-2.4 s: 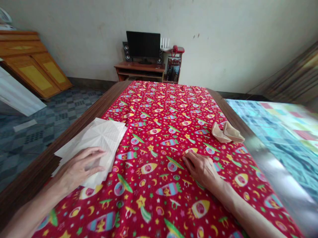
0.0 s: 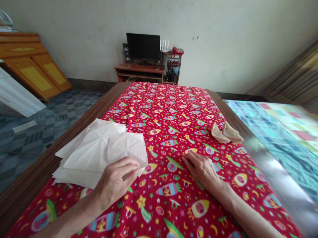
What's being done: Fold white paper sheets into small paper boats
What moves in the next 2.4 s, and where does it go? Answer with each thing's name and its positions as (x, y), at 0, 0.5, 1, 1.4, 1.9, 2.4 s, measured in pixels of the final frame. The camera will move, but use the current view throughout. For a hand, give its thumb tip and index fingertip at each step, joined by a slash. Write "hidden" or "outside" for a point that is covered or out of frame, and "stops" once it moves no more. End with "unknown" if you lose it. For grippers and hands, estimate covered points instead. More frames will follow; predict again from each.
white creased paper sheet: (127, 149) (163, 158) (174, 159) (173, 159) (174, 160) (171, 162)
left hand: (138, 169)/(142, 175) (163, 183)/(171, 175) (157, 184)/(166, 170) (152, 176)/(157, 170) (149, 174)/(149, 179) (144, 172)/(144, 179)
right hand: (185, 159)/(185, 161) (177, 172)/(167, 167) (188, 172)/(177, 168) (188, 169)/(180, 168) (189, 170)/(180, 168) (187, 191)/(179, 184)

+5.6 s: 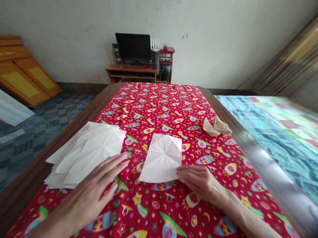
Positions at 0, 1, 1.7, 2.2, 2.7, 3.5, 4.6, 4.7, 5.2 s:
white creased paper sheet: (163, 158) (167, 151) (167, 149) (167, 148) stops
right hand: (183, 180)/(177, 179) (183, 157)/(186, 166) (180, 151)/(184, 156) (180, 150)/(184, 156) (180, 150)/(184, 156) (180, 154)/(178, 144) (173, 159)/(171, 146) (175, 156)/(174, 142) (166, 164)/(163, 157)

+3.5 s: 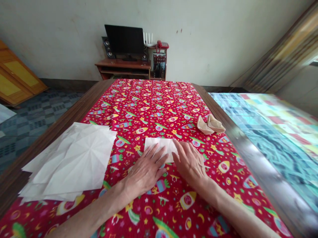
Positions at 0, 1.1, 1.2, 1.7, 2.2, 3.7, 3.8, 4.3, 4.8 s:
left hand: (165, 169)/(170, 156) (162, 162)/(165, 149) (161, 157)/(163, 144) (151, 153)/(155, 144) (143, 142)/(151, 138) (149, 164)/(158, 161) (148, 161)/(155, 160) (149, 148)/(148, 140) (151, 145)/(152, 138)
right hand: (174, 154)/(172, 144) (166, 159)/(165, 146) (169, 156)/(168, 142) (160, 165)/(157, 158) (165, 159)/(159, 158) (174, 162)/(166, 157) (172, 158)/(166, 156) (169, 148)/(173, 155) (169, 146)/(172, 152)

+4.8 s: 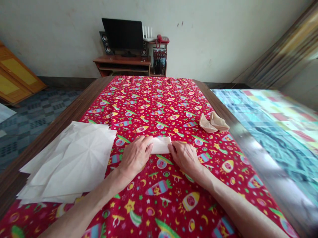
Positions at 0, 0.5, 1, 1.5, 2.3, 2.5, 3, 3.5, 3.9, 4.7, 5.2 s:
white creased paper sheet: (160, 145) (159, 144) (160, 144) (159, 144) (159, 145) (159, 145) (160, 145) (160, 145) (160, 145) (167, 135) (161, 150)
left hand: (152, 144)/(153, 137) (163, 162)/(168, 148) (163, 162)/(168, 148) (164, 162)/(169, 148) (152, 166)/(160, 154) (154, 164)/(160, 152) (159, 158)/(159, 143) (150, 171)/(155, 155) (152, 153)/(152, 154) (147, 148)/(146, 131) (155, 164)/(159, 163)
right hand: (171, 145)/(174, 151) (171, 145)/(174, 151) (171, 145)/(174, 151) (171, 145)/(174, 151) (169, 169)/(165, 152) (167, 161)/(164, 152) (165, 157)/(164, 142) (169, 167)/(168, 149) (175, 154)/(172, 150) (181, 140)/(182, 143) (168, 163)/(168, 166)

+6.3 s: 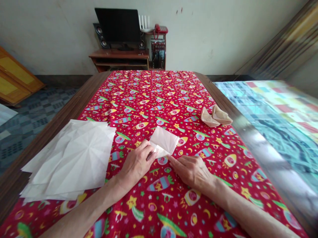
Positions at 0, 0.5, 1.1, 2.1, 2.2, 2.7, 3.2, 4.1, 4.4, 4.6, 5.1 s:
white creased paper sheet: (163, 142) (163, 142) (163, 142) (164, 143) (164, 143) (164, 142) (164, 142) (161, 144) (161, 143) (161, 143) (165, 157)
left hand: (155, 152)/(152, 157) (155, 152)/(152, 158) (155, 151)/(151, 156) (154, 151)/(150, 157) (154, 151)/(150, 157) (154, 152)/(156, 146) (159, 160)/(166, 153) (135, 172)/(152, 160) (152, 168)/(166, 159) (154, 168)/(166, 160) (147, 155)/(159, 150)
right hand: (176, 165)/(167, 157) (176, 163)/(168, 156) (175, 163)/(169, 155) (175, 162)/(169, 156) (175, 162)/(169, 156) (176, 163)/(170, 157) (175, 164)/(171, 160) (173, 164)/(169, 159) (177, 158)/(171, 153) (182, 146)/(172, 139) (172, 176)/(170, 173)

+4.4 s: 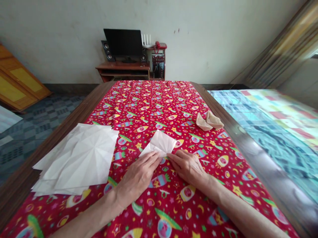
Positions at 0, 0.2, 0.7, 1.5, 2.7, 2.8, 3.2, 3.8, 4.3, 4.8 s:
white creased paper sheet: (160, 144) (160, 144) (163, 157) (158, 152) stops
left hand: (151, 167)/(164, 159) (153, 166)/(164, 160) (147, 155)/(158, 151) (142, 171)/(156, 162) (147, 174)/(158, 163) (146, 175)/(158, 164) (145, 175)/(158, 164) (140, 170)/(154, 169) (140, 168)/(155, 167) (142, 173)/(159, 162)
right hand: (174, 158)/(168, 154) (178, 147)/(170, 140) (169, 174)/(167, 172) (164, 156)/(169, 161) stops

